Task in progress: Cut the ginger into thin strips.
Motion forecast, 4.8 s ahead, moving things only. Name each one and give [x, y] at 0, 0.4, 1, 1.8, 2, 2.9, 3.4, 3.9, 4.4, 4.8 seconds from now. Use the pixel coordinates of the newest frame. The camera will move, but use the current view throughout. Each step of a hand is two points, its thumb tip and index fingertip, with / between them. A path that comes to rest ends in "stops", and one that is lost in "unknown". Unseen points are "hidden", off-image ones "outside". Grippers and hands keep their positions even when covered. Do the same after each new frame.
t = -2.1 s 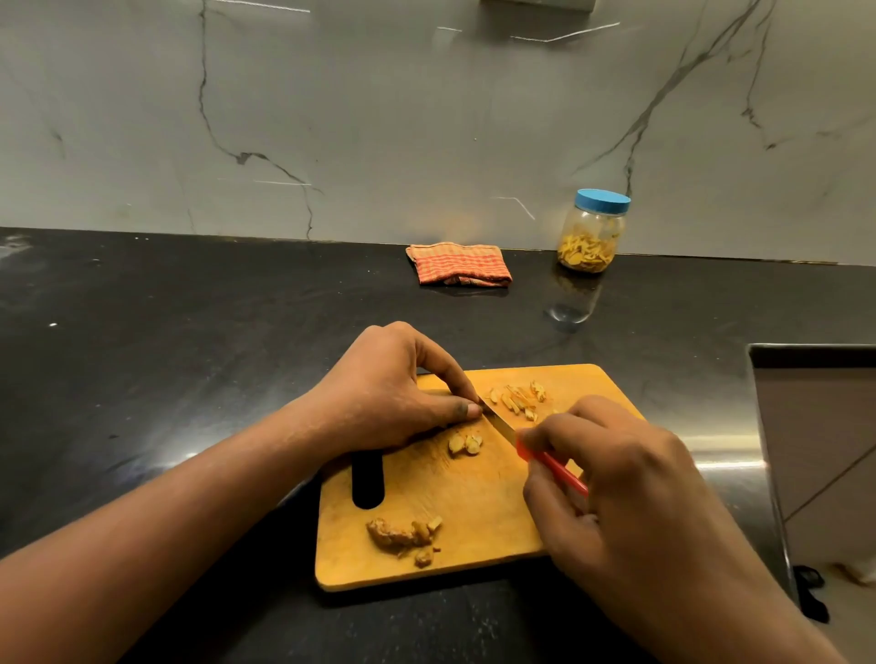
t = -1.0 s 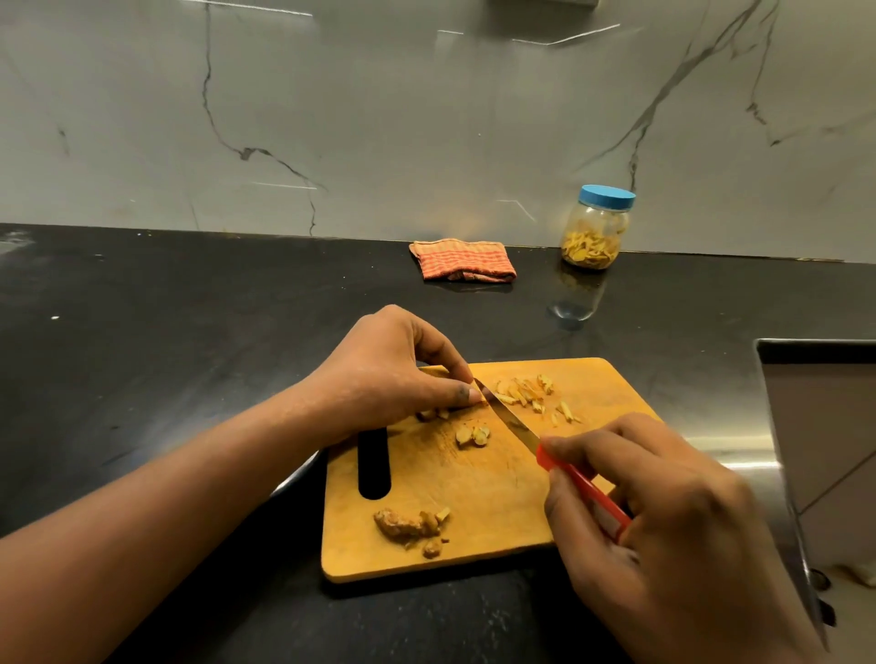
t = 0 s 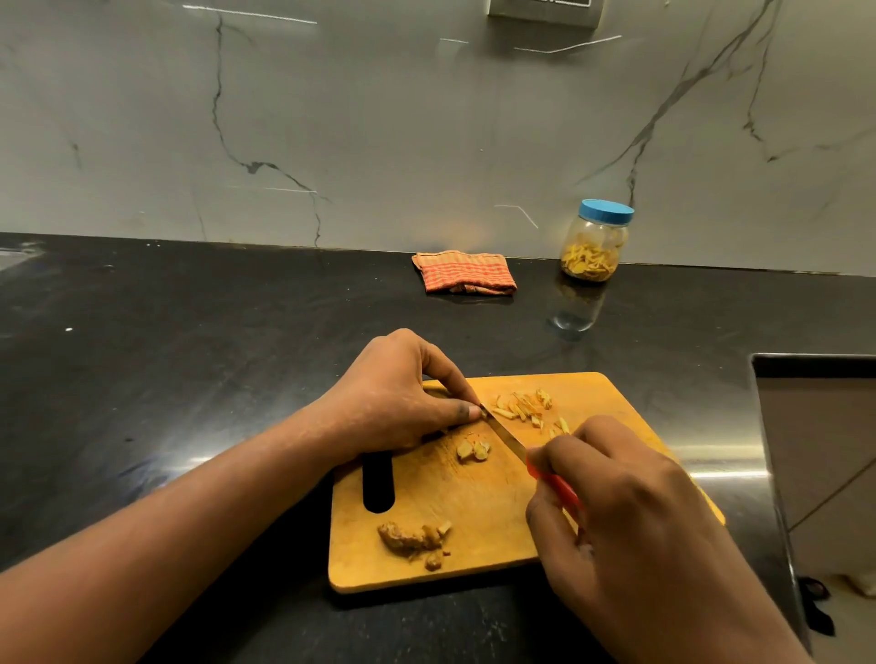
red-handled knife: [531, 461] [546, 484] [568, 474] [542, 476] [543, 472] [604, 483] [557, 501] [576, 442] [560, 474] [562, 476]
small stack of ginger slices: [472, 450] [472, 450] [472, 450] [472, 450] [472, 450] [472, 450] [472, 450] [472, 450] [477, 451] [487, 438]
left hand: [482, 409]/[481, 409] [483, 409]/[481, 407] [480, 408]/[482, 407] [459, 393]/[463, 394] [474, 415]/[479, 409] [484, 418]/[491, 417] [474, 409]/[480, 406] [482, 420]/[486, 420] [490, 456]/[487, 438] [490, 436]/[501, 425]
right hand: [520, 510]/[518, 490] [545, 535]/[540, 514] [574, 500]/[553, 478] [543, 505]/[528, 481] [545, 498]/[528, 474] [612, 507]/[591, 478] [566, 539]/[548, 514] [579, 462]/[565, 439] [568, 504]/[549, 471] [565, 511]/[554, 476]

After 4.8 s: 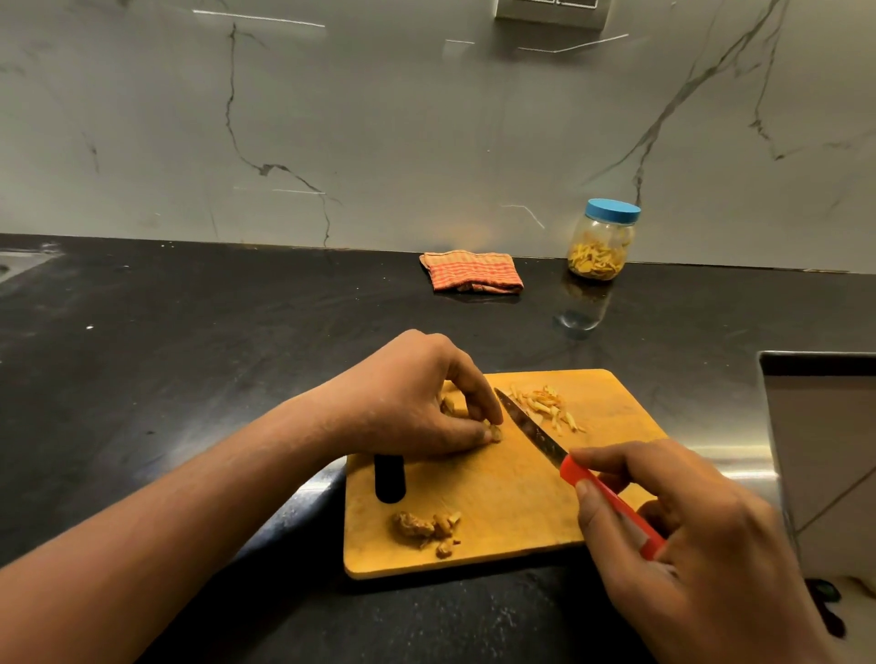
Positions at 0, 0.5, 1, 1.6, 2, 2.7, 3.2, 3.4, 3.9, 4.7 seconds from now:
red-handled knife: [569, 468] [571, 477] [564, 482] [585, 489] [567, 483] [582, 501] [567, 481] [564, 482] [570, 478] [586, 480]
right hand: [572, 502]/[561, 468] [570, 505]/[557, 479] [571, 508]/[556, 490] [592, 523]/[579, 504] [572, 509]/[554, 490] [592, 528]/[573, 517] [570, 530]/[559, 505] [563, 519]/[553, 501] [575, 512]/[555, 494] [592, 513]/[576, 500]

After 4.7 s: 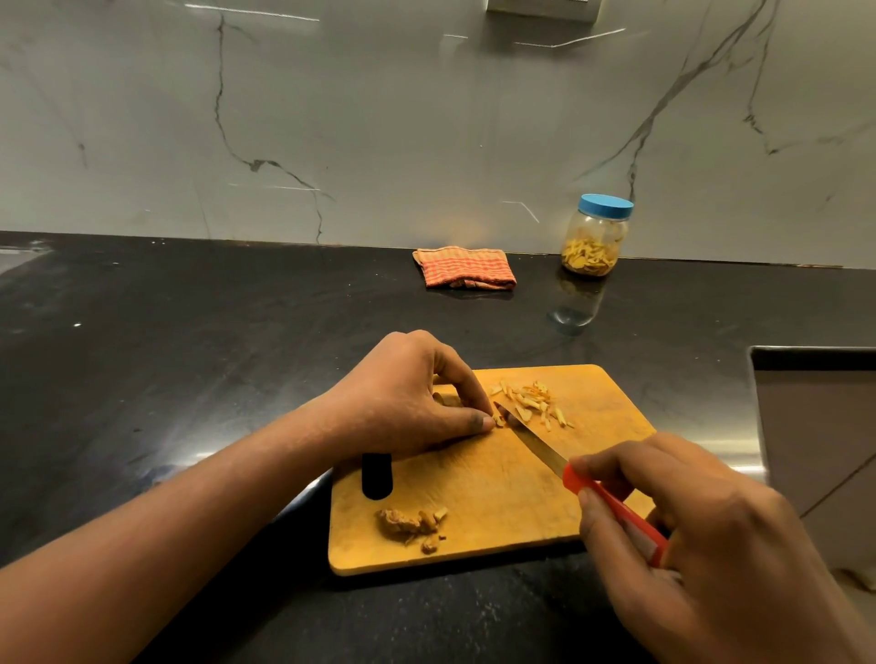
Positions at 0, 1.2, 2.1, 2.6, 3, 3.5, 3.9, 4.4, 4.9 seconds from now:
red-handled knife: [571, 475] [565, 473] [555, 558] [561, 586] [600, 513] [540, 423] [552, 430] [550, 438] [545, 451]
thin ginger slice: hidden hidden [450, 421] [455, 420] [457, 422] [463, 421] [479, 415] stops
left hand: [496, 418]/[501, 412] [487, 414]/[493, 412] [458, 387]/[466, 383] [452, 417]/[456, 399] [456, 416]/[471, 395] [465, 419]/[469, 411] [484, 417]/[490, 395] [486, 413]/[484, 401] [486, 412]/[492, 411]
right hand: [576, 508]/[561, 495] [569, 511]/[556, 495] [584, 593]/[551, 584] [549, 604]/[533, 631] [613, 555]/[597, 526] [542, 452]/[542, 428] [553, 448]/[549, 419] [557, 466]/[545, 436] [555, 474]/[548, 460]

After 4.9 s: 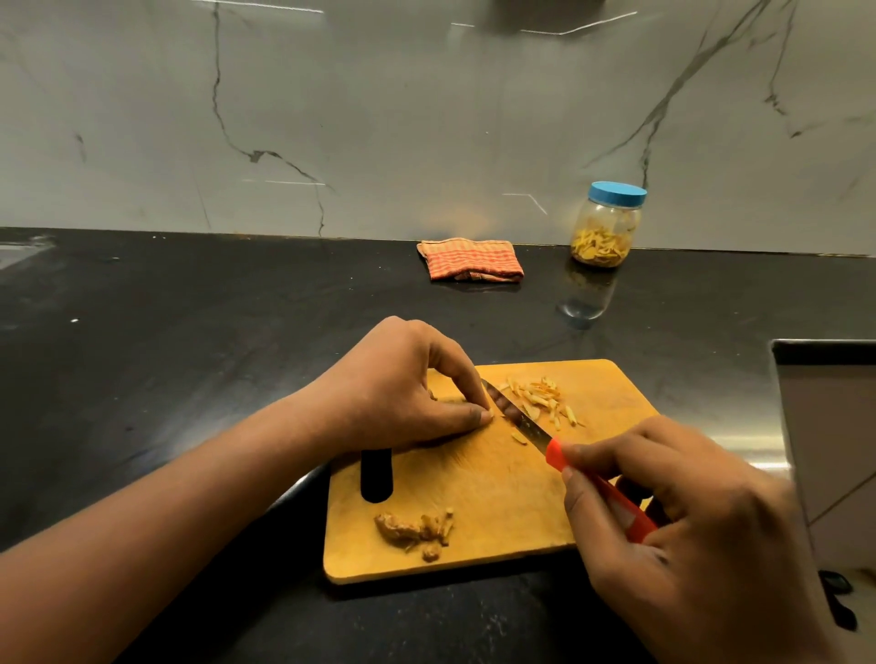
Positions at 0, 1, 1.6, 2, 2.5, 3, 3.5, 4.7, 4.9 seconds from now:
red-handled knife: [554, 452] [528, 460] [541, 472] [534, 473] [501, 439] [530, 480] [532, 472] [543, 488] [556, 473]
left hand: [491, 410]/[498, 409] [494, 411]/[493, 405] [492, 411]/[491, 407] [490, 409]/[493, 405] [493, 411]/[492, 405] [488, 410]/[490, 404] [483, 414]/[492, 407] [480, 416]/[486, 411] [469, 410]/[479, 407]
right hand: [566, 477]/[558, 461] [526, 523]/[532, 509] [546, 524]/[540, 500] [536, 534]/[529, 513] [480, 444]/[469, 432] [533, 546]/[524, 523] [538, 525]/[525, 503] [547, 567]/[541, 554] [564, 530]/[559, 519]

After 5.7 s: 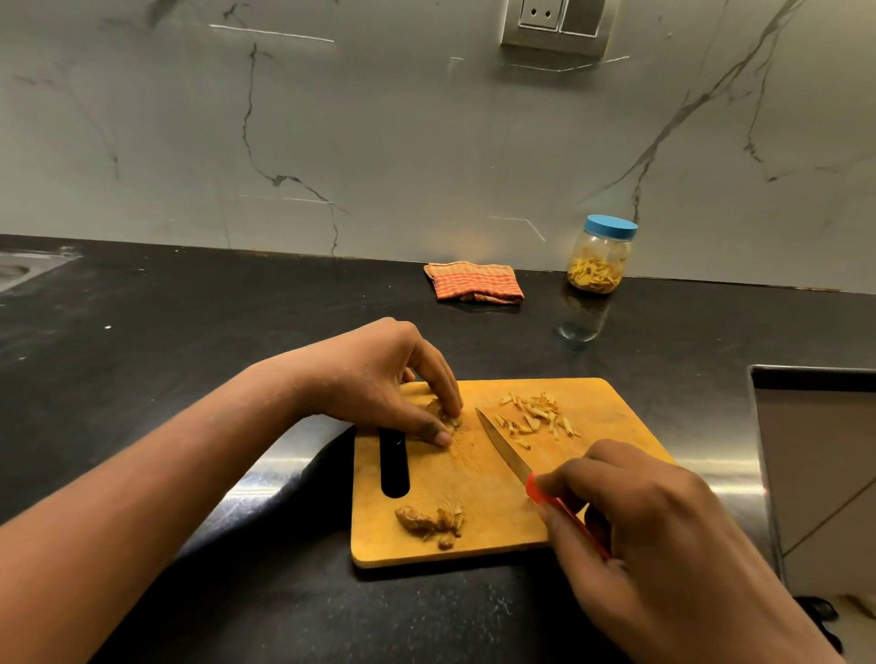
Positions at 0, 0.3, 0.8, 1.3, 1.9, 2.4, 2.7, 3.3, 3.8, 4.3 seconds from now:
red-handled knife: [534, 486] [566, 477] [540, 453] [554, 448] [559, 448] [552, 455] [549, 457] [545, 478] [545, 488] [603, 466]
thin ginger slice: [453, 423] [453, 420] [483, 425] [479, 425] [488, 431] [480, 432] [490, 438] [500, 439] [503, 437] [509, 427]
left hand: [455, 434]/[468, 418] [458, 434]/[463, 414] [493, 428]/[485, 417] [484, 422]/[496, 417] [485, 424]/[503, 411] [470, 438]/[500, 423] [490, 438]/[496, 420] [503, 435]/[500, 426] [504, 434]/[505, 427] [510, 437]/[513, 378]
right hand: [542, 532]/[533, 517] [567, 518]/[563, 503] [543, 491]/[534, 462] [555, 485]/[550, 455] [561, 477]/[554, 450] [554, 487]/[548, 458] [548, 495]/[547, 461] [539, 537]/[534, 509] [540, 544]/[533, 516] [620, 520]/[596, 481]

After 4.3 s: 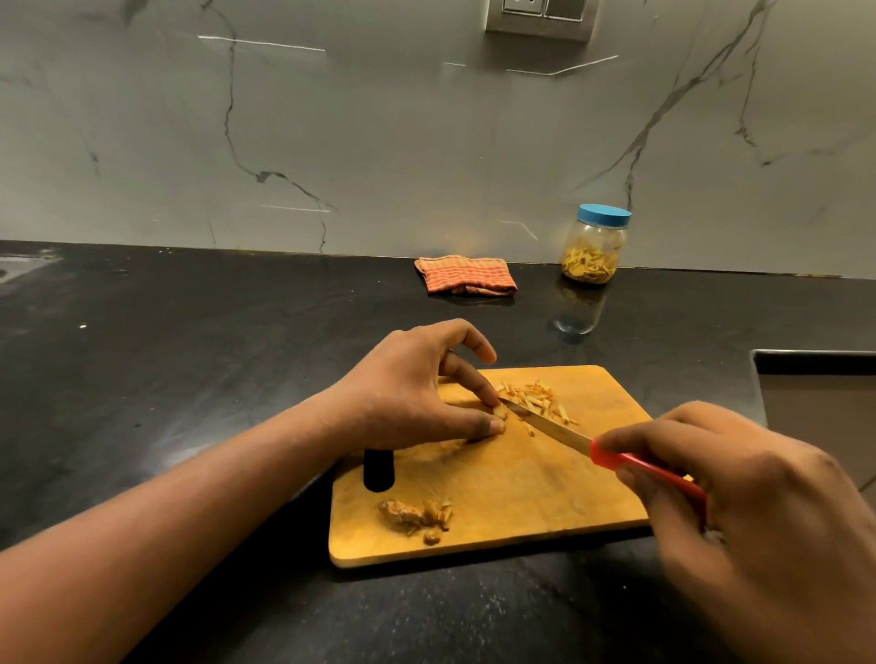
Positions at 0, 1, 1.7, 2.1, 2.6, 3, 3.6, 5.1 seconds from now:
red-handled knife: [600, 450] [587, 458] [607, 481] [575, 493] [619, 472] [570, 462] [572, 462] [560, 471]
left hand: [502, 425]/[503, 363] [490, 420]/[520, 396] [497, 428]/[503, 405] [484, 414]/[499, 395] [504, 410]/[511, 404] [496, 413]/[517, 393] [503, 417]/[513, 399] [493, 423]/[509, 415]
right hand: [620, 508]/[593, 466] [613, 523]/[581, 476] [639, 526]/[604, 498] [605, 538]/[569, 505] [640, 501]/[615, 479] [572, 505]/[561, 473] [585, 500]/[573, 473] [565, 523]/[553, 495]

